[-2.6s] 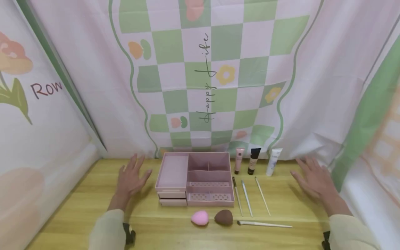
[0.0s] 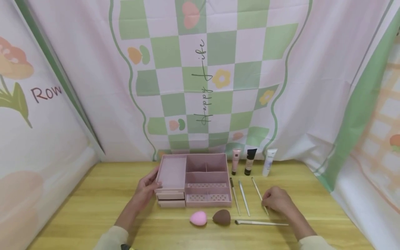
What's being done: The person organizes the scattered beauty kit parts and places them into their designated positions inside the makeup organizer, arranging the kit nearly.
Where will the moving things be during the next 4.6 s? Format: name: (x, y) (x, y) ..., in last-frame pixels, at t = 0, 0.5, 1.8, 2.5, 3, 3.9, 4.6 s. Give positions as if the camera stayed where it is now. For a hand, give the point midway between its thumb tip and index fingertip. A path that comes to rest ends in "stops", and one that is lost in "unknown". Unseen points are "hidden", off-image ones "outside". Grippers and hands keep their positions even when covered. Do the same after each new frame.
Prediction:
thin cream makeup brush: (260, 196) (260, 196) (256, 192) (252, 190) (249, 186) (236, 178) (225, 172)
right hand: (272, 203) (271, 204) (267, 200) (261, 197) (257, 192) (243, 184) (233, 178)

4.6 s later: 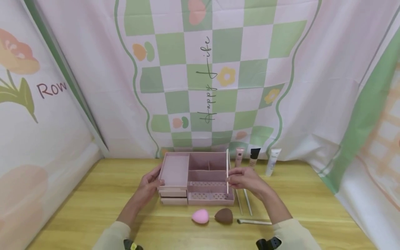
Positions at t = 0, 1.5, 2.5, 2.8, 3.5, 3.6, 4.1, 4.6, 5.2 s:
thin cream makeup brush: (227, 172) (204, 163) (188, 163) (186, 162) (178, 166) (177, 168) (177, 170) stops
right hand: (236, 178) (212, 168) (196, 168) (193, 168) (185, 172) (184, 173) (184, 175) stops

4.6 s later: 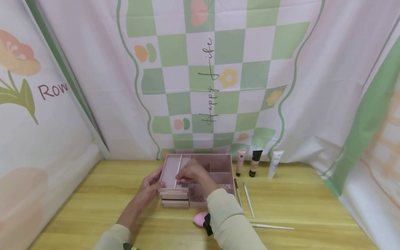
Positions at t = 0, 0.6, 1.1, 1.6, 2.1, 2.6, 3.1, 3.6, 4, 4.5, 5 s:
right hand: (185, 178) (185, 178) (185, 176) (186, 173) (188, 171) (200, 173) (211, 176) (225, 178) (244, 184) (259, 190) (259, 203)

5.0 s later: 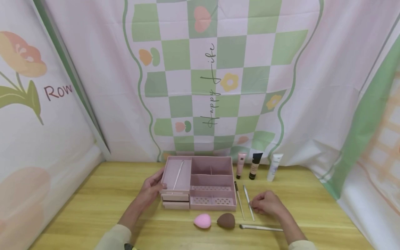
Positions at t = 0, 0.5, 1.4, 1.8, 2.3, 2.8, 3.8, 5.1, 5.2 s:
pale blue-white makeup brush: (249, 203) (252, 203) (253, 204) (253, 204) (254, 202) (253, 201) (246, 186) (223, 174) (221, 173)
right hand: (259, 205) (260, 209) (260, 209) (260, 208) (260, 207) (261, 206) (253, 192) (232, 178) (231, 178)

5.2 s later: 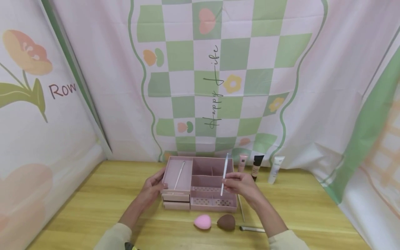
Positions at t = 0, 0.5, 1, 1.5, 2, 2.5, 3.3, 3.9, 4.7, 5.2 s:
pale blue-white makeup brush: (224, 174) (219, 172) (211, 171) (203, 167) (195, 167) (189, 169) (186, 171) (186, 172) (180, 176) (180, 176)
right hand: (232, 179) (226, 176) (219, 175) (212, 172) (203, 171) (197, 173) (193, 174) (193, 174) (193, 175) (195, 172)

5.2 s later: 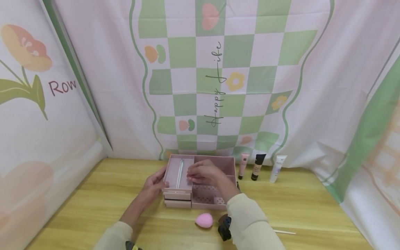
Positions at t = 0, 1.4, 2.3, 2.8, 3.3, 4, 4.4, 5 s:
dark-tipped eyebrow brush: (239, 187) (239, 187) (239, 187) (239, 187) (246, 204) (250, 204) (250, 202) (247, 201)
right hand: (196, 170) (240, 170) (254, 191) (253, 199) (252, 205) stops

